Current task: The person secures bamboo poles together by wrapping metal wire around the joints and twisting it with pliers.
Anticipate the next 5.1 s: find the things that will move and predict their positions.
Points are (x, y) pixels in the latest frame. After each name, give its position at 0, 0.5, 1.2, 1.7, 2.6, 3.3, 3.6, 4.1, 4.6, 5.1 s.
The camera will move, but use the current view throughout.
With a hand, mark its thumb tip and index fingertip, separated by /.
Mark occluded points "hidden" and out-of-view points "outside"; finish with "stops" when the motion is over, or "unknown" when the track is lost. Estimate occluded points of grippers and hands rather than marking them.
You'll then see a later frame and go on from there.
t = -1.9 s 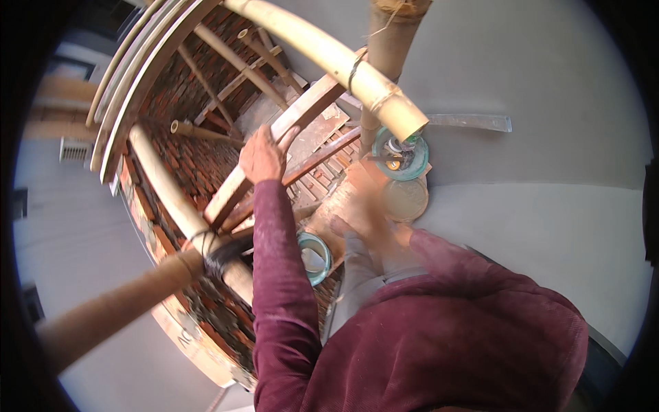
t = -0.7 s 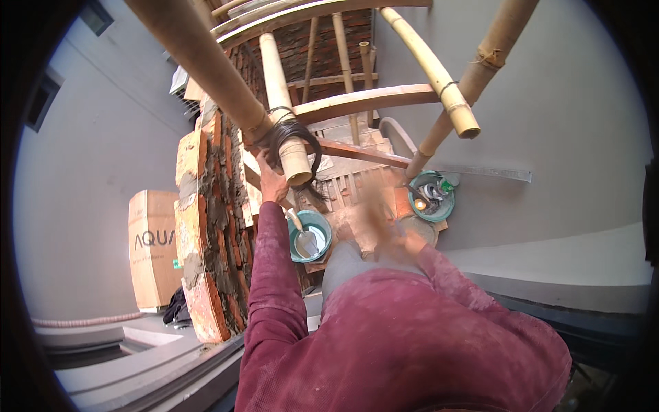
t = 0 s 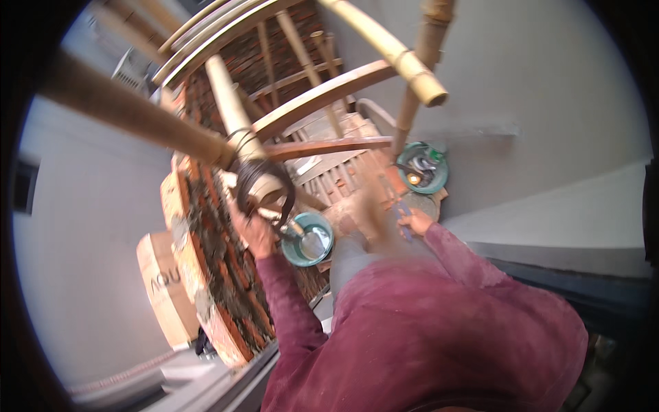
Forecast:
coil of dark metal wire: (266, 187) (430, 100) (412, 80) stops
blue-handled pliers: (401, 211) (424, 198) (463, 177) (359, 57) (359, 66) (362, 90) stops
left hand: (251, 200)/(244, 193) (409, 109)/(402, 103) (405, 129)/(380, 104) (284, 215)/(286, 215) (341, 236)/(341, 235) (370, 194)/(367, 190) (389, 136)/(385, 132) (409, 94)/(416, 77) (412, 100)/(419, 86) (424, 118)/(424, 67)
right hand: (399, 221)/(394, 214) (416, 218)/(414, 217) (447, 196)/(450, 185) (351, 46)/(345, 40) (346, 72)/(356, 63) (437, 83)/(437, 68) (436, 77)/(435, 69) (438, 80)/(437, 73) (439, 83)/(440, 79) (438, 88)/(440, 85)

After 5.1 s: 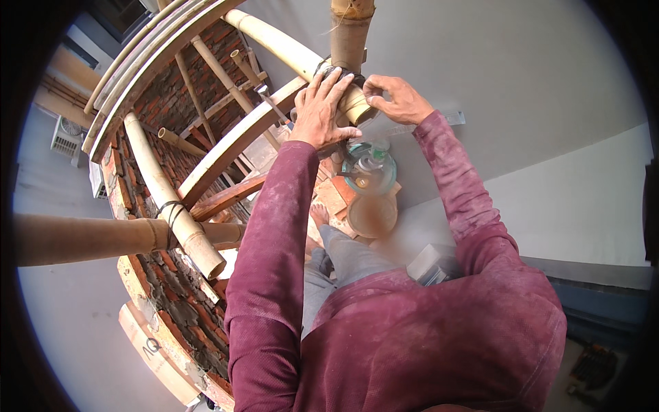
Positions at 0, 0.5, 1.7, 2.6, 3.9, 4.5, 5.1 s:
thin length of tie wire strands: hidden hidden (481, 59) (361, 327) (237, 369) (220, 361) (214, 361)
left hand: (359, 136)/(350, 77) (357, 131)/(325, 85) (364, 145)/(351, 134) (286, 263)/(301, 269) (131, 383)/(142, 386) (141, 405)/(154, 408) outside
right hand: (370, 99)/(371, 94) (349, 85)/(359, 87) unknown

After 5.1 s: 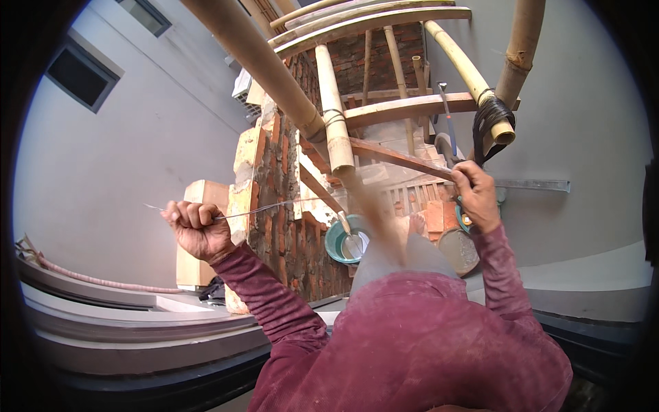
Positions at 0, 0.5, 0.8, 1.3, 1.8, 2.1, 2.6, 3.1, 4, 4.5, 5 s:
thin length of tie wire strands: (309, 200) (311, 179) (307, 176) (318, 203) (330, 202) (307, 232) (301, 230) (290, 235) (314, 145) (322, 142) (320, 148)
left hand: (160, 209)/(176, 223) (177, 211)/(188, 216) (191, 178)/(199, 160) (198, 198)/(213, 201) (190, 193)/(211, 199) (173, 190)/(192, 200) (175, 192)/(192, 201) (178, 194)/(191, 191) (321, 148)/(315, 137) (324, 147)/(323, 139) (323, 150)/(323, 144)
right hand: (457, 173)/(454, 176) (446, 182)/(446, 177) (427, 196)/(427, 189) (418, 204)/(413, 203) (433, 196)/(431, 192) (425, 275)/(419, 277) (415, 270)/(406, 268) (406, 265)/(399, 263) (497, 115)/(505, 103) (498, 111)/(502, 104) (494, 105)/(498, 100)

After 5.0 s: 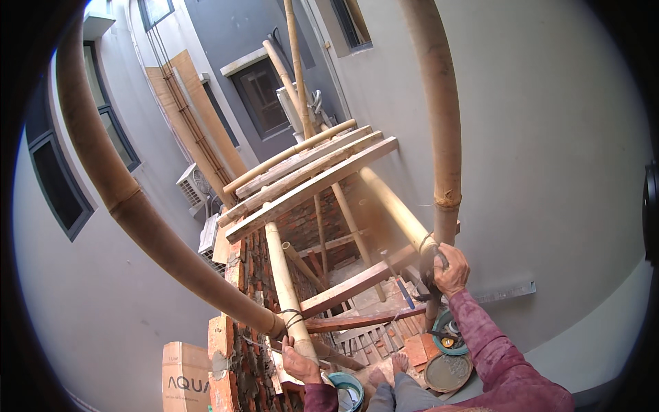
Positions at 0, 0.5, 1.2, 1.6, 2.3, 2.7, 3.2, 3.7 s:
thin length of tie wire strands: (283, 345) (282, 345) (290, 344) (295, 338) (291, 334) (291, 338) (276, 354) (254, 376)
left hand: (286, 349)/(285, 338) (286, 344)/(286, 334) (284, 339)/(286, 327) (288, 334)/(289, 324) (289, 332)/(288, 323) (288, 334)/(285, 325) (204, 354)/(210, 347) (160, 371)/(172, 375)
right hand: (440, 258)/(442, 249) (440, 255)/(443, 246) (440, 253)/(441, 246) (442, 244)/(443, 240) (443, 245)/(445, 242) (445, 247)/(445, 248) (433, 331)/(427, 318) (422, 378)/(415, 375)

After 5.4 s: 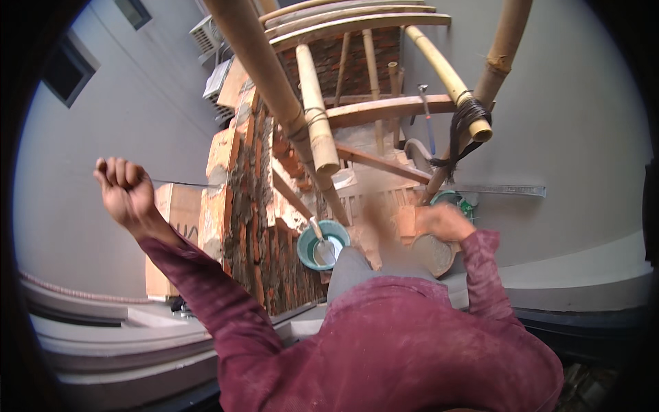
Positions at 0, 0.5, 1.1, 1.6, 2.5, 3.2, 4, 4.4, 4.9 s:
thin length of tie wire strands: (263, 192) (256, 193) (276, 193) (344, 180) (346, 105) (283, 133) (297, 149) (297, 162) (311, 161)
left hand: (97, 168)/(107, 167) (109, 169)/(111, 155) (114, 175)/(112, 169) (306, 151)/(314, 145) (283, 134)/(275, 117) (278, 140)/(280, 139) (285, 146)/(288, 146) (286, 171)/(291, 173) (320, 163)/(322, 165)
right hand: (427, 228)/(426, 230) (430, 225)/(428, 221) (450, 195)/(452, 194) (395, 225)/(385, 211) (353, 91)/(354, 94) (339, 102)/(339, 103) (348, 145)/(346, 143) (342, 113)/(340, 117) (320, 160)/(321, 163)

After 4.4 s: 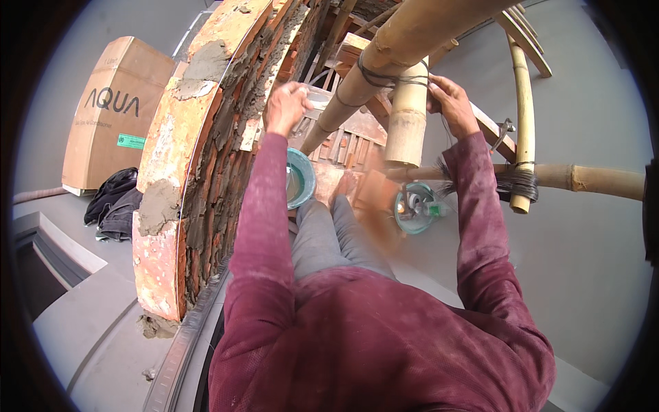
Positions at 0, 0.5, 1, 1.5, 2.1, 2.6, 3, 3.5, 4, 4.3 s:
thin length of tie wire strands: (329, 91) (355, 107) (352, 109) (349, 101) (340, 98) (345, 97) (357, 54) (421, 28) (387, 64) (360, 96)
left hand: (303, 90)/(307, 94) (368, 120)/(368, 123) (360, 128)/(352, 123) (340, 113)/(334, 112) (311, 62)/(300, 58) (335, 45)/(338, 41) (333, 53)/(338, 52) (337, 53)/(339, 55) (284, 38)/(281, 31) (356, 100)/(359, 101)
right hand: (432, 83)/(423, 82) (369, 114)/(363, 115) (370, 106)/(361, 116) (364, 112)/(362, 115) (376, 117)/(378, 103) (385, 121)/(383, 112) (381, 125)/(381, 125) (408, 54)/(400, 41) (416, 84)/(416, 79) (391, 106)/(384, 99)

